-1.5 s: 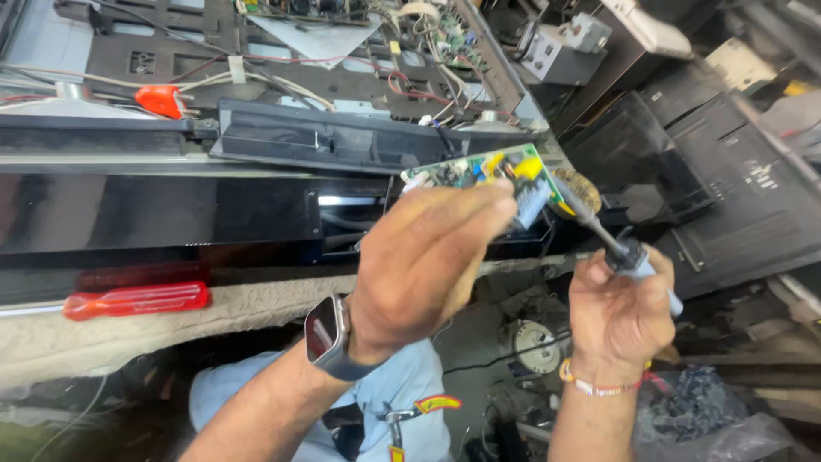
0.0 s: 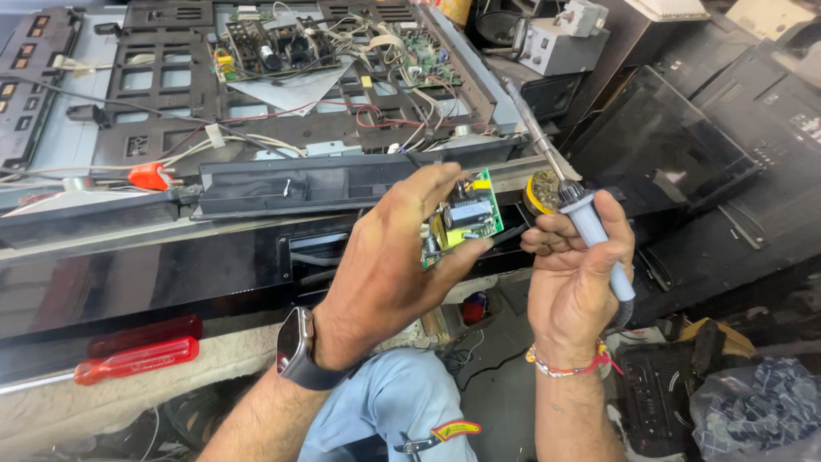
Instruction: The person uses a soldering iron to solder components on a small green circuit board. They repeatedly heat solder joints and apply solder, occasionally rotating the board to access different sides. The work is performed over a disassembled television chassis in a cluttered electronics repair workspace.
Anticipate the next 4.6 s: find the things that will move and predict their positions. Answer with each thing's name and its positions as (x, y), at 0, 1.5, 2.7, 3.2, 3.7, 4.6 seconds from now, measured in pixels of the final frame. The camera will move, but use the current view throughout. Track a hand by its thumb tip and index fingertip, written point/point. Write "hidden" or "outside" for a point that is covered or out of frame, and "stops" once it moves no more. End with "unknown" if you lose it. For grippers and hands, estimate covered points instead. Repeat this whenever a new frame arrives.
soldering iron with light blue handle: (573, 196) (545, 119) (515, 241) (517, 243) (553, 240) (564, 249)
small green circuit board: (459, 218) (421, 220) (400, 205) (401, 206) (411, 209) (431, 224)
black cylindrical capacitor: (470, 213) (423, 195) (369, 162) (373, 164) (393, 169) hidden
left hand: (483, 246)/(446, 164) (409, 212)/(416, 176) (376, 185)/(363, 130) (383, 187)/(370, 133) (396, 193)/(389, 148) (459, 162)/(433, 166)
right hand: (617, 255)/(601, 199) (543, 203)/(566, 132) (540, 265)/(539, 240) (539, 267)/(541, 241) (578, 270)/(584, 241) (593, 281)/(594, 254)

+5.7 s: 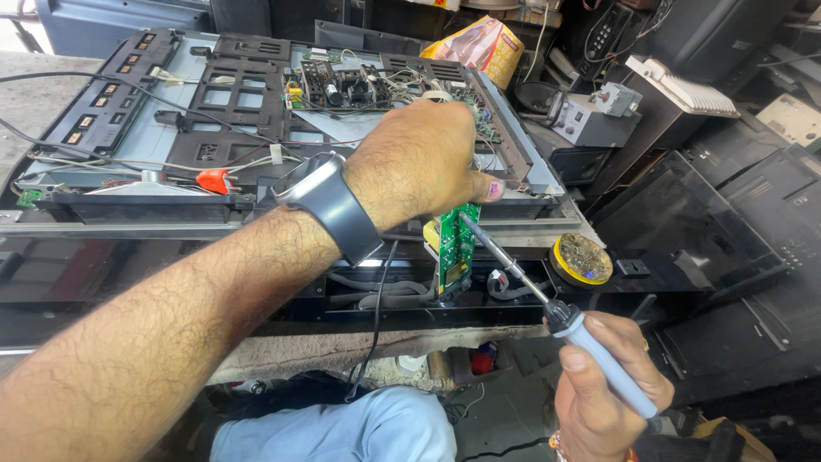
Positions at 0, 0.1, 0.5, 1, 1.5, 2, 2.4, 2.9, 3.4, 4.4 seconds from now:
soldering iron with light blue handle: (559, 314) (553, 315) (551, 314) (547, 314) (632, 271) (613, 222) (605, 218) (604, 215) (595, 207) (594, 308)
small green circuit board: (455, 243) (454, 242) (452, 241) (450, 242) (474, 252) (544, 264) (545, 264) (548, 258) (525, 243) (470, 222)
black cylindrical capacitor: hidden hidden hidden hidden hidden (545, 252) (543, 250) (550, 244) (525, 225) (456, 177)
left hand: (496, 194)/(444, 165) (488, 192)/(439, 174) (483, 184)/(433, 172) (482, 189)/(432, 183) (530, 209)/(464, 213) (533, 257)/(541, 238) (528, 252)/(539, 238) (531, 251)/(546, 235) (526, 271)/(508, 194) (462, 230)/(447, 171)
right hand: (568, 354)/(587, 331) (559, 354)/(580, 332) (564, 351)/(582, 328) (564, 353)/(575, 329) (587, 319)/(648, 286) (537, 290)/(635, 231) (544, 290)/(631, 226) (544, 282)/(630, 224) (530, 261)/(616, 212) (614, 337)/(620, 317)

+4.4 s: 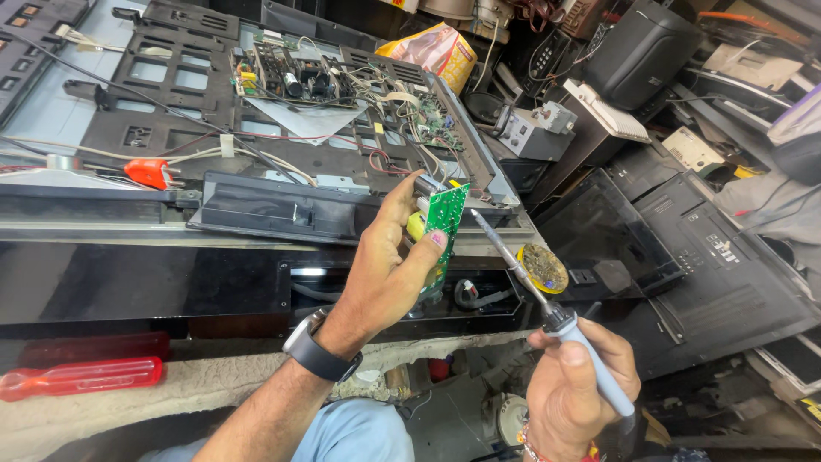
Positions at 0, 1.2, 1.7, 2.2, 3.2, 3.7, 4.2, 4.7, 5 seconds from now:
soldering iron with light blue handle: (557, 318) (539, 318) (534, 321) (546, 323) (584, 347) (589, 348) (590, 348) (605, 352) (608, 354)
small green circuit board: (443, 231) (436, 244) (436, 246) (442, 242) (481, 239) (488, 244) (493, 247) (501, 254) (502, 255)
black cylindrical capacitor: (430, 185) (426, 193) (427, 194) (434, 195) (480, 221) (488, 225) (492, 226) (503, 232) (505, 234)
left hand: (436, 240)/(420, 178) (412, 210)/(427, 177) (416, 212)/(428, 179) (429, 216)/(434, 174) (467, 218)/(480, 195) (472, 230)/(478, 203) (479, 230)/(483, 200) (495, 238)/(495, 207) (495, 239)/(498, 209)
right hand: (576, 346)/(580, 326) (543, 348)/(560, 330) (539, 351)/(558, 333) (547, 358)/(572, 340) (595, 382)/(613, 361) (599, 385)/(614, 361) (603, 379)/(617, 359) (620, 385)/(626, 358) (625, 386)/(629, 359)

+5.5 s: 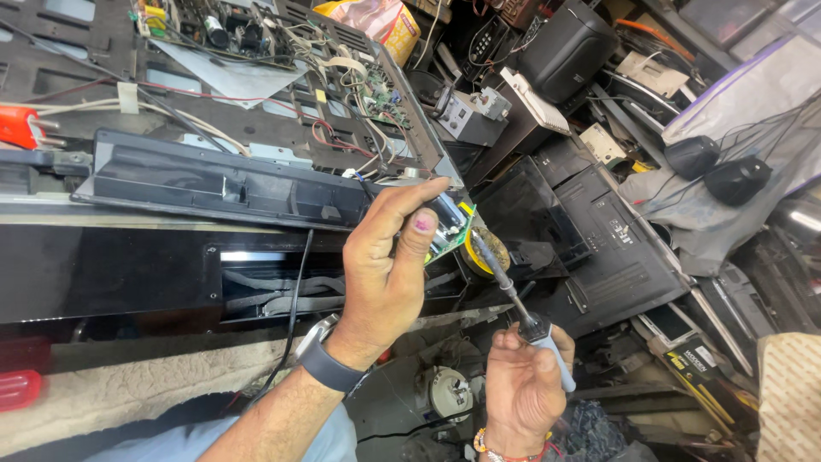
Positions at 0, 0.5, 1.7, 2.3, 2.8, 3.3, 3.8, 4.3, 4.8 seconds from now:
soldering iron with light blue handle: (534, 330) (518, 323) (527, 324) (549, 337) (546, 346) (549, 350) (547, 352) (543, 395) (549, 399)
small green circuit board: (448, 231) (436, 231) (448, 238) (447, 272) (451, 280) (451, 280) (449, 281) (420, 278) (420, 278)
black cylindrical capacitor: (448, 209) (440, 208) (450, 216) (492, 241) (500, 248) (498, 247) (484, 236) (504, 277) (500, 263)
left hand: (432, 213)/(442, 183) (424, 210)/(431, 182) (440, 222)/(444, 188) (489, 244)/(493, 211) (508, 259)/(504, 235) (507, 257)/(501, 236) (483, 238)/(481, 221) (512, 286)/(506, 265) (507, 272)/(493, 259)
right hand: (549, 359)/(553, 331) (531, 353)/(537, 325) (545, 356)/(545, 328) (568, 364)/(564, 344) (564, 368)/(554, 348) (565, 376)/(559, 357) (571, 375)/(550, 359) (566, 407)/(547, 396) (571, 411)/(550, 402)

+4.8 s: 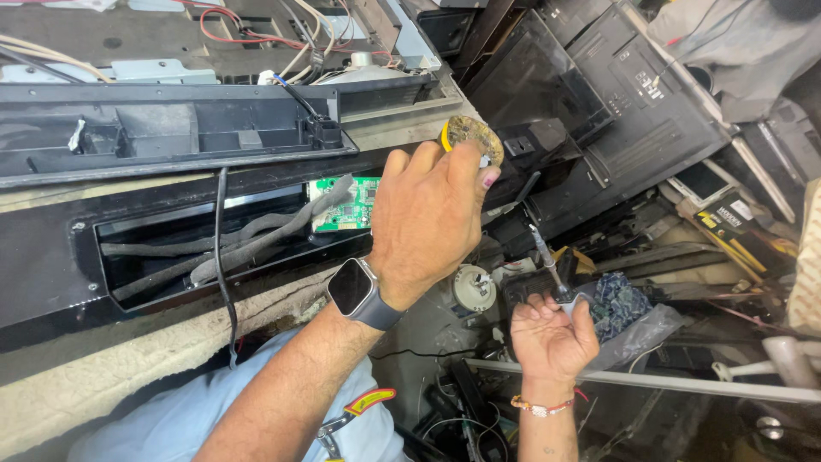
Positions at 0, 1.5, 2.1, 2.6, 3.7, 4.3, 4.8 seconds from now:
soldering iron with light blue handle: (564, 294) (543, 262) (541, 262) (577, 268) (442, 349) (360, 387) (363, 387)
black cylindrical capacitor: (485, 162) (497, 164) (492, 169) hidden (232, 403) (209, 461) (221, 456)
left hand: (495, 172)/(476, 159) (487, 153)/(494, 152) (484, 156)/(490, 160) (488, 123)/(505, 114) (209, 419)/(224, 388) outside/(209, 446) outside/(225, 443)
right hand: (588, 303)/(565, 297) (564, 292)/(562, 268) (564, 291)/(563, 268) (599, 296)/(592, 275) (480, 357)/(458, 350) (393, 382)/(376, 374) (395, 378)/(376, 369)

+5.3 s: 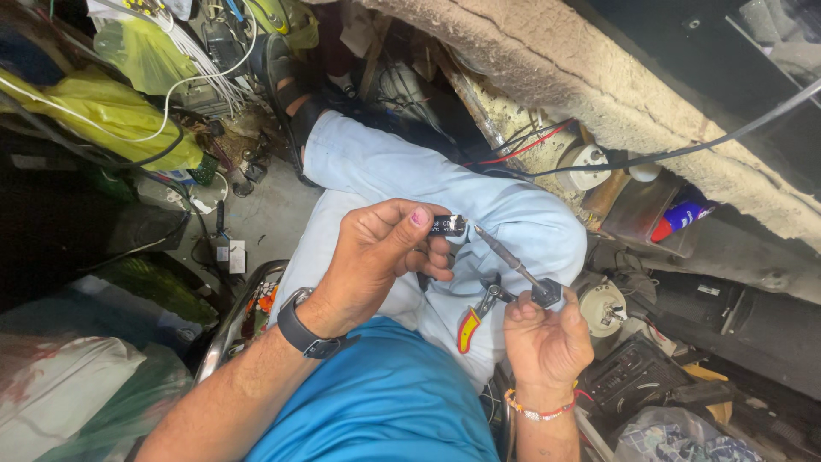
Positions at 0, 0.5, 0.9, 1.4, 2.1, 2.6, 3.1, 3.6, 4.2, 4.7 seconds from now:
soldering iron with light blue handle: (543, 290) (539, 289) (537, 288) (538, 290) (543, 290) (536, 290) (544, 290) (547, 291) (560, 299) (538, 298)
black cylindrical capacitor: (446, 225) (447, 229) (446, 231) (449, 235) (448, 233) (446, 233) (447, 232) (451, 231) (457, 249) (450, 243)
left hand: (419, 216)/(446, 220) (419, 219)/(445, 226) (418, 220)/(445, 229) (424, 222)/(446, 231) (430, 239)/(438, 220) (427, 238)/(436, 224) (421, 229)/(434, 229) (429, 237)/(436, 221) (443, 263)/(445, 235) (438, 259)/(432, 234)
right hand: (579, 314)/(562, 298) (574, 313)/(558, 292) (572, 313)/(561, 292) (571, 315)/(562, 293) (578, 312)/(564, 293) (571, 313)/(560, 292) (577, 309)/(562, 291) (583, 312)/(561, 297) (595, 330)/(582, 309) (572, 324)/(561, 301)

